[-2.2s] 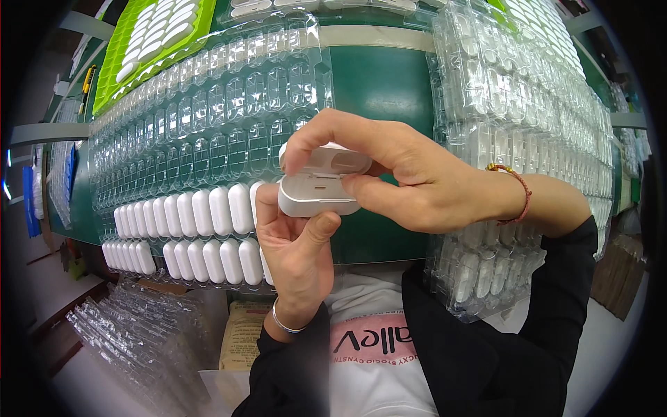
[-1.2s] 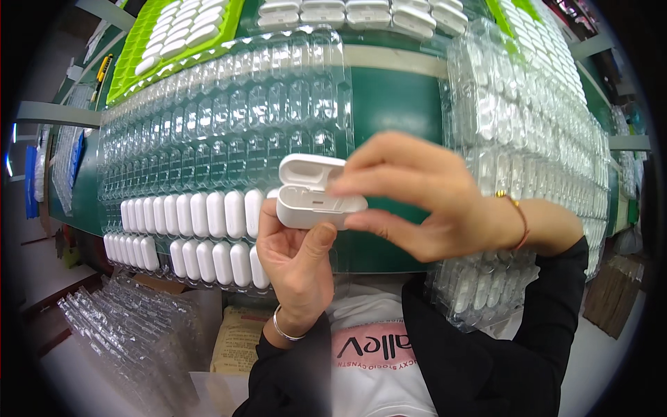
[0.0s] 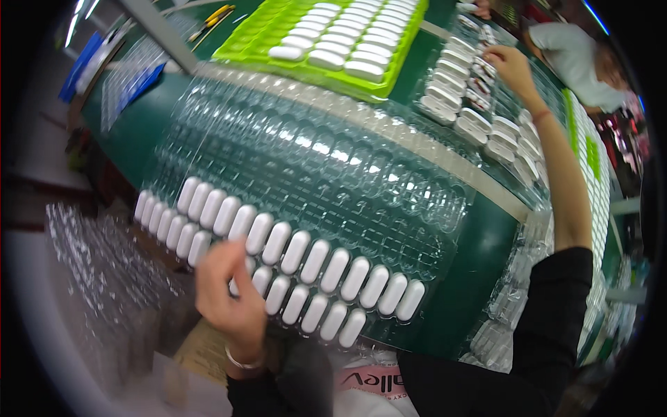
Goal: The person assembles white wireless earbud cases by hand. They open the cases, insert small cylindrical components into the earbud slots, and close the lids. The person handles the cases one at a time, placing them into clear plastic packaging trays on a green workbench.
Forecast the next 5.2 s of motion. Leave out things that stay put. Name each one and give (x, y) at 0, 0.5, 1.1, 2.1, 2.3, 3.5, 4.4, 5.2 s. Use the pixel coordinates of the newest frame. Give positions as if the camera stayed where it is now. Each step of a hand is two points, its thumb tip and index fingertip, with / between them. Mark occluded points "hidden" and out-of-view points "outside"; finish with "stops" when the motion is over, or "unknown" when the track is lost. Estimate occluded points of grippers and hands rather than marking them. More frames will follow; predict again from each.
white earbud case body: (142, 205) (142, 205) hidden hidden hidden (144, 198) (161, 257) (431, 331)
left hand: (240, 253)/(238, 246) (136, 192)/(135, 183) (135, 184)/(135, 184) (137, 171)/(134, 172) (145, 163)/(140, 164) (138, 186)/(134, 182) (172, 255)/(165, 249) (378, 313)/(385, 297)
right hand: (490, 57)/(488, 53) (588, 141)/(585, 133) (575, 333)/(575, 327) (572, 355)/(571, 350) (564, 367)/(561, 365) (575, 341)/(572, 339) (581, 346)/(577, 342) (572, 352)/(573, 352)

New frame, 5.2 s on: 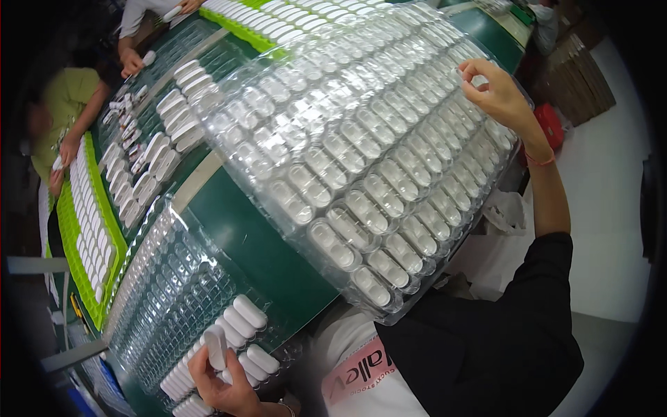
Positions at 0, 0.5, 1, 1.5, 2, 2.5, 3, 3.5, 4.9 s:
white earbud case body: (216, 347) (227, 313) (216, 318) (222, 314) (220, 318) (227, 315) (237, 327) (211, 332) hidden
white earbud case lid: (478, 81) (184, 288) (201, 294) (203, 296) (205, 300) (211, 296) (217, 309) (195, 315) hidden
left hand: (223, 354)/(207, 346) (237, 323)/(209, 311) (215, 326)/(195, 310) (222, 323)/(203, 308) (220, 326)/(203, 311) (234, 321)/(210, 312) (241, 340)/(221, 322) (219, 337)/(203, 332) outside
right hand: (465, 83)/(468, 79) (187, 295)/(187, 286) (210, 294)/(199, 293) (221, 301)/(205, 296) (221, 302)/(203, 300) (235, 291)/(217, 301) (243, 303)/(227, 310) (233, 318)/(216, 318) (165, 80)/(165, 77)

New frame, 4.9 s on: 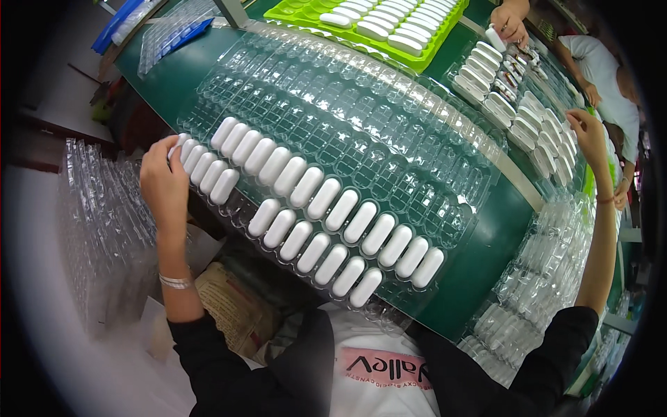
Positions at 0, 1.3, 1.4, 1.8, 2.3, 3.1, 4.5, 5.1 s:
white earbud case body: (179, 146) (458, 329) (459, 327) (475, 312) (477, 301) (473, 273) (454, 271) (543, 90)
white earbud case lid: hidden (540, 394) (549, 394) (561, 311) (516, 267) (496, 269) (472, 250) (546, 83)
left hand: (177, 149)/(173, 138) (453, 336)/(466, 294) (451, 337)/(469, 289) (464, 324)/(473, 281) (463, 318)/(470, 278) (466, 284)/(462, 255) (451, 286)/(437, 253) (342, 232)/(339, 219)
right hand: (569, 117)/(569, 114) (535, 388)/(537, 389) (544, 386)/(546, 386) (541, 310)/(555, 289) (518, 272)/(499, 232) (490, 286)/(482, 240) (466, 304)/(470, 288) (549, 99)/(547, 97)

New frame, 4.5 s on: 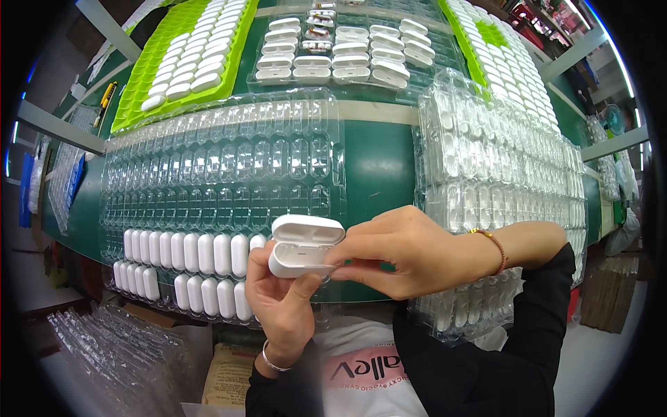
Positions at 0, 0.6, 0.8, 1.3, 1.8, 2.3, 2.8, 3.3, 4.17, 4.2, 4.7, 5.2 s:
white earbud case body: (302, 260) (354, 15) (351, 24) (348, 22) (348, 22) (348, 22) (348, 22) (348, 22) (348, 22) (348, 22) hidden hidden
white earbud case lid: (307, 230) (354, 6) (352, 19) (349, 17) (349, 17) (349, 17) (349, 17) (349, 17) (349, 17) (349, 17) hidden hidden
white earbud case body: (118, 275) (118, 275) (118, 275) (118, 275) (120, 265) (360, 303) (385, 297) (391, 293) (359, 260) (361, 261) (362, 267) (341, 263)
white earbud case lid: hidden hidden hidden hidden hidden hidden hidden (556, 269) (375, 215) (373, 218) (375, 213) (377, 227)
left hand: (318, 272)/(288, 250) (221, 276)/(212, 268) (212, 274)/(205, 268) (113, 281)/(108, 267) (116, 268)/(111, 259) (370, 309)/(367, 293) (403, 315)/(392, 270) (407, 308)/(393, 268) (364, 275)/(342, 246) (367, 276)/(344, 247) (375, 274)/(353, 250) (355, 273)/(327, 248)
right hand: (346, 280)/(336, 263) (370, 17)/(368, 18) (371, 29)/(368, 30) (390, 3)/(389, 1) (409, 72)/(401, 66) (534, 154)/(527, 146) (578, 258)/(577, 258) (554, 274)/(560, 273) (378, 238)/(360, 192) (375, 238)/(356, 194) (380, 227)/(356, 192) (382, 224)/(355, 226)

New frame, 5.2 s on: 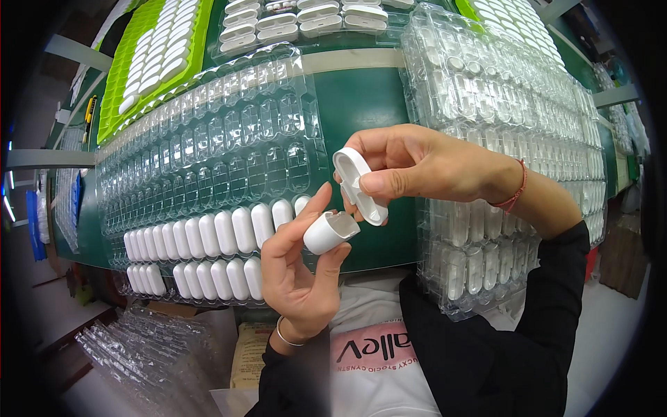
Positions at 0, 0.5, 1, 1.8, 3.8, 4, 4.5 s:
white earbud case body: (330, 231) (331, 223) (331, 221) (324, 214) (333, 226) (336, 230) (319, 217)
white earbud case lid: (360, 186) (359, 185) (358, 184) (355, 183) (349, 197) (352, 201) (327, 188)
left hand: (345, 242)/(308, 217) (349, 232)/(313, 207) (350, 229)/(312, 203) (315, 227)/(299, 191) (330, 240)/(314, 202) (322, 251)/(313, 202) (315, 232)/(299, 203)
right hand: (361, 182)/(337, 187) (359, 185)/(343, 197) (358, 188)/(338, 185) (354, 186)/(343, 186) (350, 216)/(348, 206) (354, 215)/(355, 215) (351, 188)/(345, 164)

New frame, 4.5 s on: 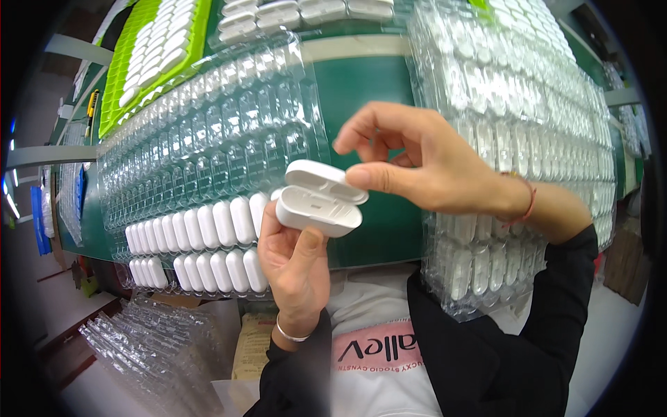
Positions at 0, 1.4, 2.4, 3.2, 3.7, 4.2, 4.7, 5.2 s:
white earbud case body: (318, 212) outside hidden hidden hidden hidden hidden hidden
white earbud case lid: (326, 180) outside hidden hidden hidden hidden hidden hidden
white earbud case body: (134, 272) (134, 272) (351, 259) (391, 252) (383, 229) (348, 208) (353, 207) (353, 212)
white earbud case lid: hidden hidden hidden hidden (515, 144) (378, 170) stops
left hand: (312, 228)/(297, 196) (213, 247)/(210, 239) (370, 267)/(338, 238) (400, 260)/(393, 236) (388, 247)/(361, 185) (353, 228)/(328, 181) (356, 224)/(331, 180) (364, 227)/(328, 193)
right hand: (351, 181)/(346, 155) outside (597, 199)/(594, 213) (594, 201)/(597, 186) (525, 164)/(504, 102) (392, 180)/(350, 135) (391, 183)/(349, 123) (394, 191)/(352, 133)

